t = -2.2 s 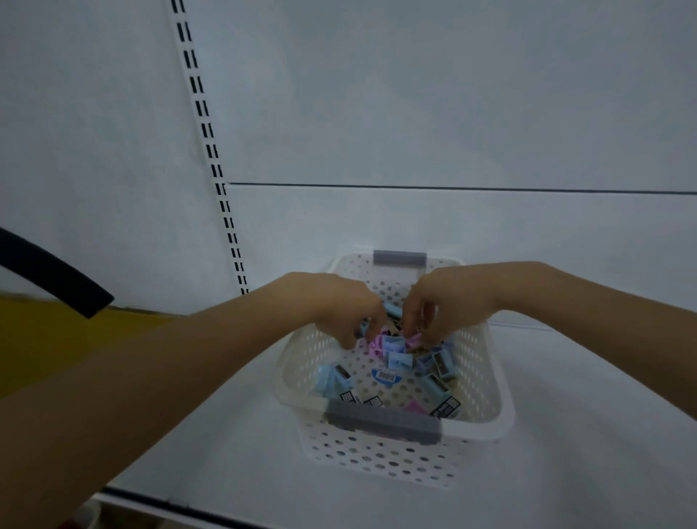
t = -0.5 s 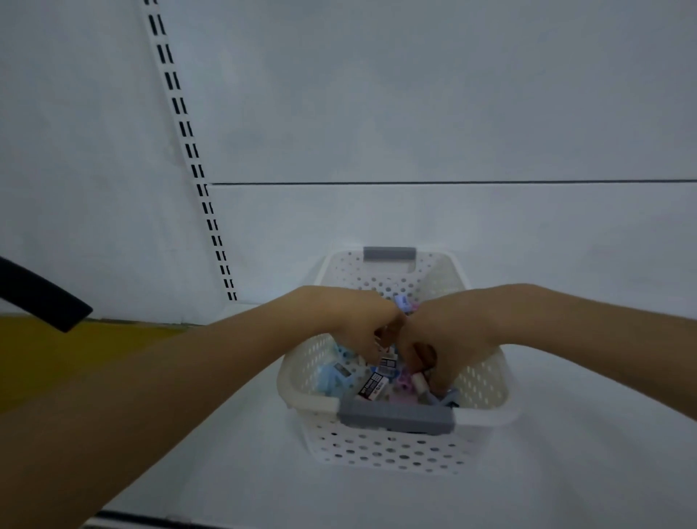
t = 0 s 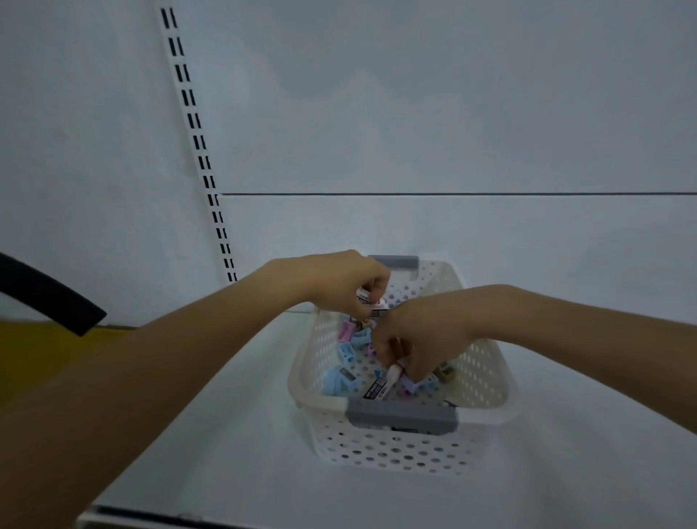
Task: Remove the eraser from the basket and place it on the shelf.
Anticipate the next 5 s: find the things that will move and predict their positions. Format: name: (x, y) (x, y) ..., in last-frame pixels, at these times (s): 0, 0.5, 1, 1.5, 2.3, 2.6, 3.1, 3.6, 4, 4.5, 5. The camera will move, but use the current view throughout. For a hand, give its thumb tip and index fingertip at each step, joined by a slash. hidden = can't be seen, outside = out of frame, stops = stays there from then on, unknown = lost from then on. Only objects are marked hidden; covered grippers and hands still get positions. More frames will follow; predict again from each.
white erasers with dark labels: (372, 303) (370, 290) (352, 272) (532, 258) outside outside outside outside hidden hidden hidden
white erasers with red stripes: (394, 371) (372, 380) (379, 343) (662, 319) outside outside outside outside outside outside hidden
left hand: (374, 312)/(376, 301) (370, 295)/(373, 286) (352, 278)/(355, 271) (522, 264)/(537, 254) outside outside outside outside outside outside outside/(651, 249)
right hand: (401, 377)/(387, 368) (373, 394)/(359, 390) (379, 355)/(378, 340) (631, 327)/(624, 316) outside outside outside outside outside outside outside/(691, 330)

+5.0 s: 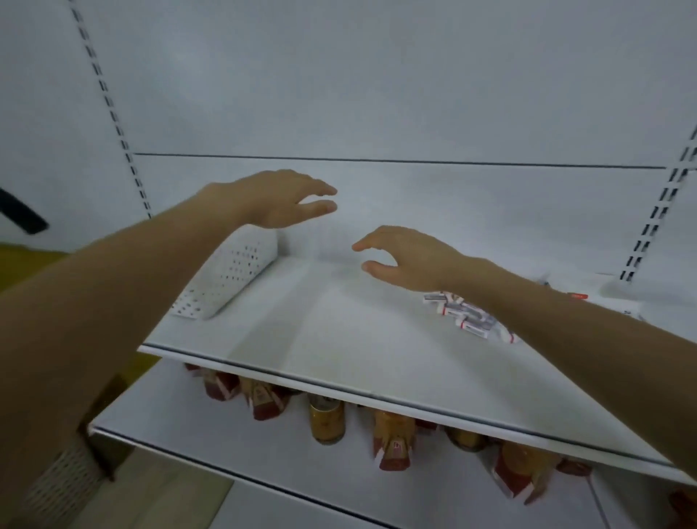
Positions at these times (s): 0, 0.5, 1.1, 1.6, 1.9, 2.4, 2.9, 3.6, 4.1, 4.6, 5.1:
white eraser with dark label: hidden hidden hidden hidden hidden hidden hidden (198, 207) (229, 200) (320, 199) (454, 274)
white erasers with red stripes: hidden hidden hidden (228, 284) (228, 284) (230, 285) (216, 270) (198, 250) (237, 191) (360, 220) (525, 296)
left hand: (335, 204)/(337, 191) (191, 203)/(199, 201) (198, 256)/(210, 246) (175, 282)/(205, 260) (159, 281)/(177, 264) (174, 274)/(186, 262) (193, 254)/(185, 245) (200, 209)/(198, 206) (227, 203)/(232, 197) (320, 198)/(324, 196) (456, 286)/(457, 279)
right hand: (361, 261)/(350, 244) (220, 222)/(222, 219) (208, 265)/(211, 260) (200, 282)/(218, 263) (201, 285)/(226, 267) (206, 274)/(231, 266) (203, 268)/(202, 261) (178, 262)/(180, 257) (220, 199)/(221, 191) (349, 229)/(337, 223) (506, 305)/(501, 293)

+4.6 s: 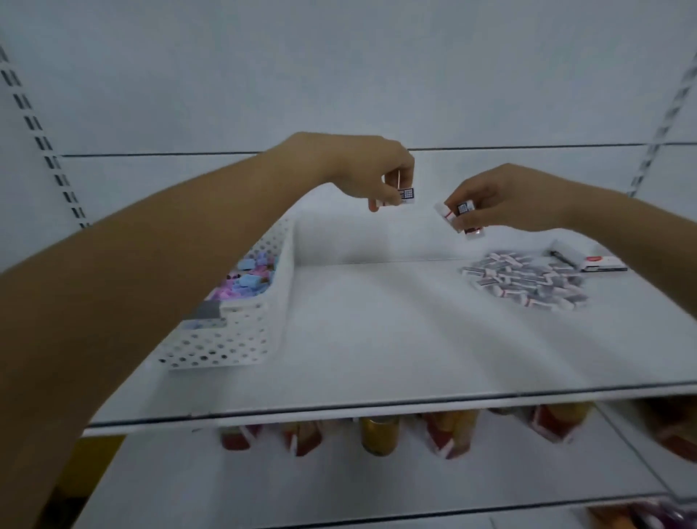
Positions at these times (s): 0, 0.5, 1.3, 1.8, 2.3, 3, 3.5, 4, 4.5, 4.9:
white eraser with dark label: (401, 196) (526, 257) (517, 274) hidden hidden hidden hidden hidden hidden hidden
white erasers with red stripes: (460, 215) (588, 267) (542, 266) hidden hidden hidden hidden hidden hidden hidden
left hand: (404, 196)/(403, 193) (534, 268)/(528, 262) (535, 278)/(532, 276) (501, 264)/(484, 253) (336, 199)/(332, 197) (205, 237)/(220, 237) (202, 246)/(209, 248) (211, 265)/(216, 260) (214, 313)/(216, 307) (225, 318)/(237, 300)
right hand: (452, 226)/(445, 221) (583, 278)/(568, 268) (542, 267)/(519, 258) (544, 255)/(518, 234) (390, 225)/(356, 208) (239, 260)/(227, 257) (214, 316)/(198, 322) (237, 293)/(219, 288) (266, 316)/(274, 312) (257, 288)/(270, 268)

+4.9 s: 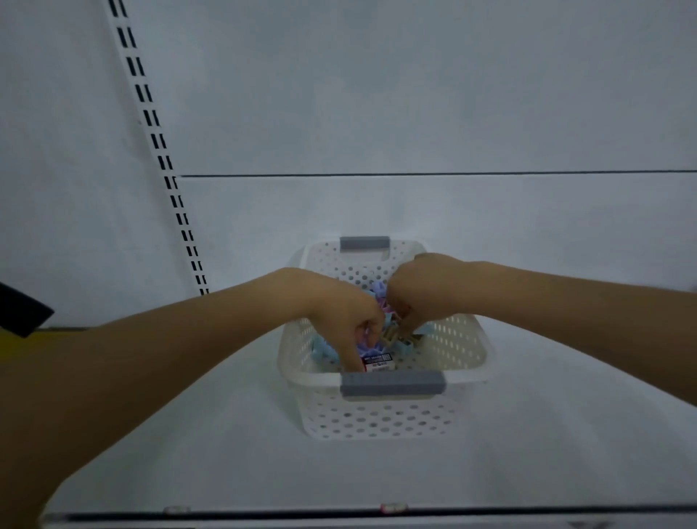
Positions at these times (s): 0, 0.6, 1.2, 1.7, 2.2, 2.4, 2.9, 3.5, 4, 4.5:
white eraser with dark label: (377, 361) (365, 280) (511, 224) outside outside outside hidden hidden hidden hidden
left hand: (368, 368)/(371, 344) (361, 272)/(357, 274) (514, 208)/(511, 217) outside outside outside outside (372, 250)/(375, 248) (351, 305)/(364, 285) (340, 326)/(357, 303)
right hand: (393, 331)/(418, 311) (394, 275)/(393, 275) (545, 278)/(532, 272) outside outside outside outside (463, 281)/(454, 266) (390, 329)/(376, 299) (384, 346)/(359, 305)

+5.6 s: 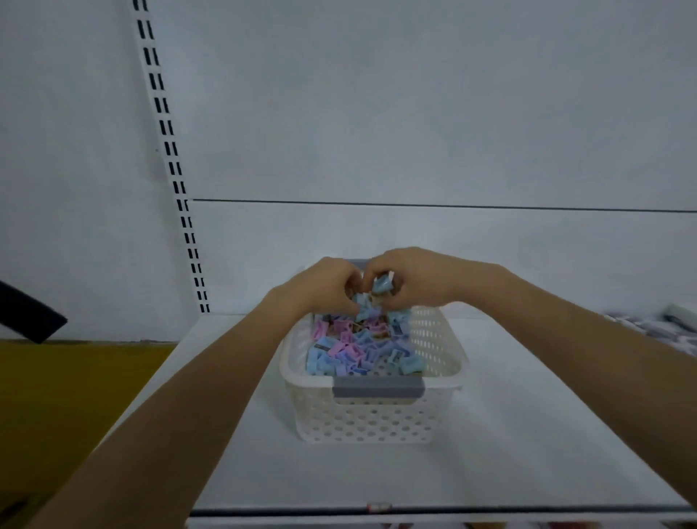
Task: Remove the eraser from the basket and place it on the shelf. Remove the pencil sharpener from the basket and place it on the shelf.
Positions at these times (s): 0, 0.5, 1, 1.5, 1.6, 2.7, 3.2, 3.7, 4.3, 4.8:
light blue pencil sharpeners: (362, 299) (496, 257) outside outside outside outside outside outside outside hidden
blue and tan pencil sharpeners: (383, 285) (562, 280) outside outside outside outside outside outside outside hidden
left hand: (357, 309)/(353, 297) (472, 264)/(472, 256) outside outside outside outside outside outside outside outside
right hand: (377, 305)/(364, 291) (534, 296)/(524, 276) outside outside outside outside outside outside outside outside

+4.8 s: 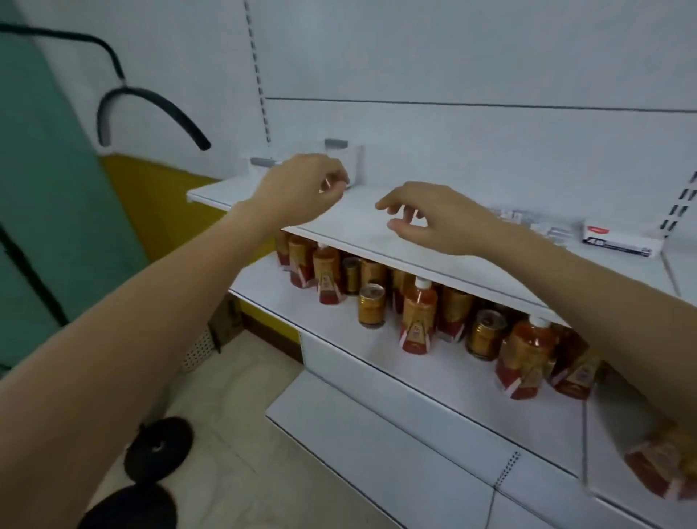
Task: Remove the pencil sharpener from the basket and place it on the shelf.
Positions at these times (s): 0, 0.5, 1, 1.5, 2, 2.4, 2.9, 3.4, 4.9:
pink and pastel pencil sharpeners: hidden hidden hidden hidden hidden hidden hidden (316, 165) (401, 207)
left hand: (344, 177)/(345, 179) (244, 145)/(246, 142) (272, 132)/(275, 129) (311, 153)/(323, 147) (310, 180)/(325, 176) (310, 179)/(324, 175) (310, 147)/(316, 150) (305, 139)/(309, 139) (396, 166)/(415, 167)
right hand: (387, 221)/(375, 207) (296, 141)/(286, 130) (303, 150)/(298, 141) (315, 170)/(319, 161) (320, 161)/(321, 158) (319, 162)/(321, 159) (316, 165)/(321, 160) (316, 167)/(315, 164) (399, 213)/(399, 202)

